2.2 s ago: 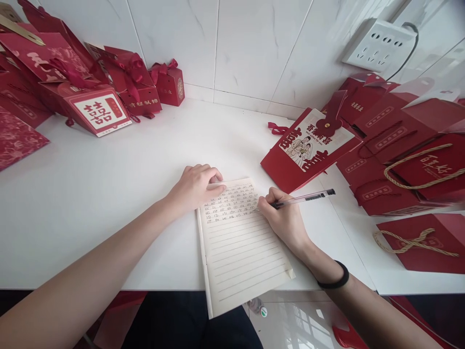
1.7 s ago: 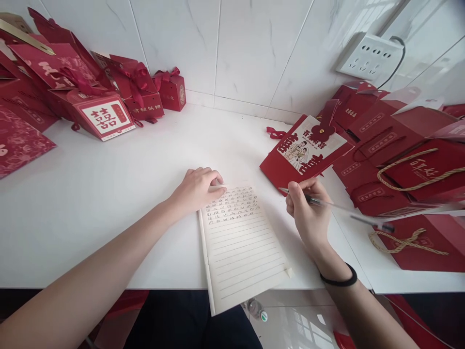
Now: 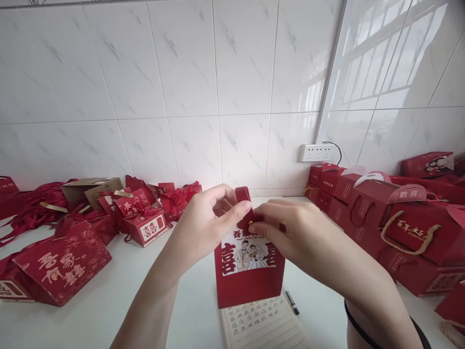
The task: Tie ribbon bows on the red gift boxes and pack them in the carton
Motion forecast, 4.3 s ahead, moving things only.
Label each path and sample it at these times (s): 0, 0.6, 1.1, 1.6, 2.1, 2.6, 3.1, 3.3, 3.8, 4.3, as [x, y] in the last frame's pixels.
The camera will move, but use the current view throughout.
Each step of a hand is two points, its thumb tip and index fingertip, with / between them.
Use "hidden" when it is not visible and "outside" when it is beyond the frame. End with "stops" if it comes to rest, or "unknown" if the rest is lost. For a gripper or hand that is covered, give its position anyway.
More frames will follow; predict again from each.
red gift box with wedding couple picture and window: [249, 262] [245, 272] [251, 284] [266, 281] [273, 265] [233, 222] [236, 198] [237, 211] stops
red gift box with cream double-happiness label: [147, 226] [147, 226] [147, 226] [147, 226] [147, 226] [147, 226] [147, 226] [147, 226] [160, 224] [191, 183]
left hand: [250, 202]/[244, 210] [234, 198]/[238, 196] [236, 224]/[255, 207] [241, 223]/[267, 196] [253, 221]/[280, 185] [301, 267]/[300, 222] [249, 234]/[245, 209] [176, 204]/[153, 192] [169, 221]/[139, 219] [207, 205]/[154, 172]
right hand: [260, 220]/[265, 236] [235, 257]/[244, 247] [276, 218]/[252, 216] [265, 225]/[263, 227] [273, 216]/[270, 216] [270, 222]/[269, 210] [240, 228]/[236, 222] [247, 241]/[245, 230] [247, 247]/[243, 232] [235, 203]/[240, 176]

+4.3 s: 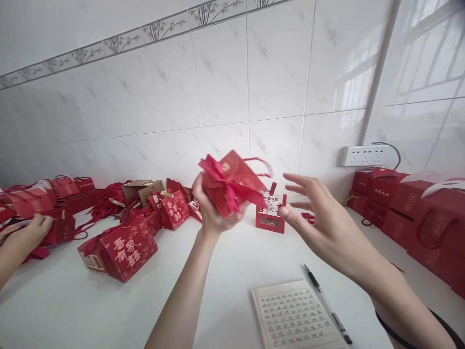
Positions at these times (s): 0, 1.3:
red gift box with cream double-happiness label: [231, 184] [276, 190]
left hand: [247, 205]/[203, 173] [243, 177]/[258, 188]
right hand: [282, 205]/[283, 178] [306, 232]/[313, 241]

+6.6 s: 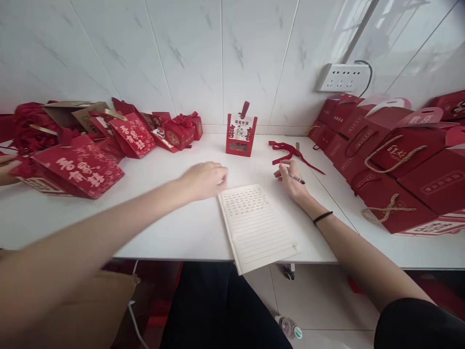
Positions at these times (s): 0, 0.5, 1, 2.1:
clear pen with black grip: [294, 177] [294, 185] [290, 187] [290, 186]
left hand: [222, 182]/[220, 183] [253, 192]/[247, 184] stops
right hand: [280, 165]/[279, 168] [261, 186]/[270, 189] [261, 191]/[275, 198] [264, 193]/[277, 197]

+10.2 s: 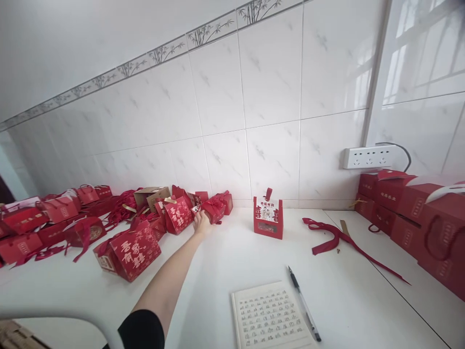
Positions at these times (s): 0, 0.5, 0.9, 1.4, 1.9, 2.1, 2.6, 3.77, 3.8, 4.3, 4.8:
clear pen with black grip: [303, 302] [303, 302] [303, 302] [374, 312] outside outside hidden hidden hidden hidden hidden
red gift box with satin ribbon bow and gold print: [211, 209] [219, 205] [258, 241] [275, 248] [265, 254] [261, 249] [263, 241] [264, 250] [264, 250] [256, 251] [262, 259]
left hand: [215, 224]/[207, 212] [228, 216]/[207, 208] [270, 262]/[243, 239] [244, 240]/[244, 238] [254, 244]/[251, 241] [252, 242]/[249, 241] [252, 240]/[248, 241] [249, 245]/[247, 250] [249, 244]/[247, 249] [243, 239]/[241, 246] [250, 250]/[246, 247]

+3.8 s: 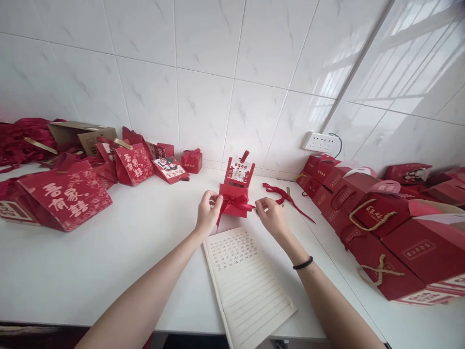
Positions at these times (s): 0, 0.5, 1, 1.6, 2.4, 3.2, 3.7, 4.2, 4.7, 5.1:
red gift box with satin ribbon bow and gold print: [234, 202] [229, 201] [234, 207] [239, 209] [239, 210] [238, 207] stops
left hand: [222, 196]/[219, 200] [218, 191]/[214, 197] [223, 200]/[220, 198] [223, 202]/[221, 201] [223, 201]/[220, 200] [224, 204]/[225, 199] [233, 206]/[233, 197] [234, 208]/[233, 205] [233, 202]/[227, 200] [234, 203]/[233, 201]
right hand: [258, 202]/[256, 206] [237, 187]/[245, 199] [246, 200]/[253, 212] [256, 198]/[258, 211] [258, 198]/[257, 209] [246, 211]/[253, 211] [245, 213]/[251, 211] [241, 218]/[246, 219] [243, 220]/[250, 220] [248, 207]/[253, 222]

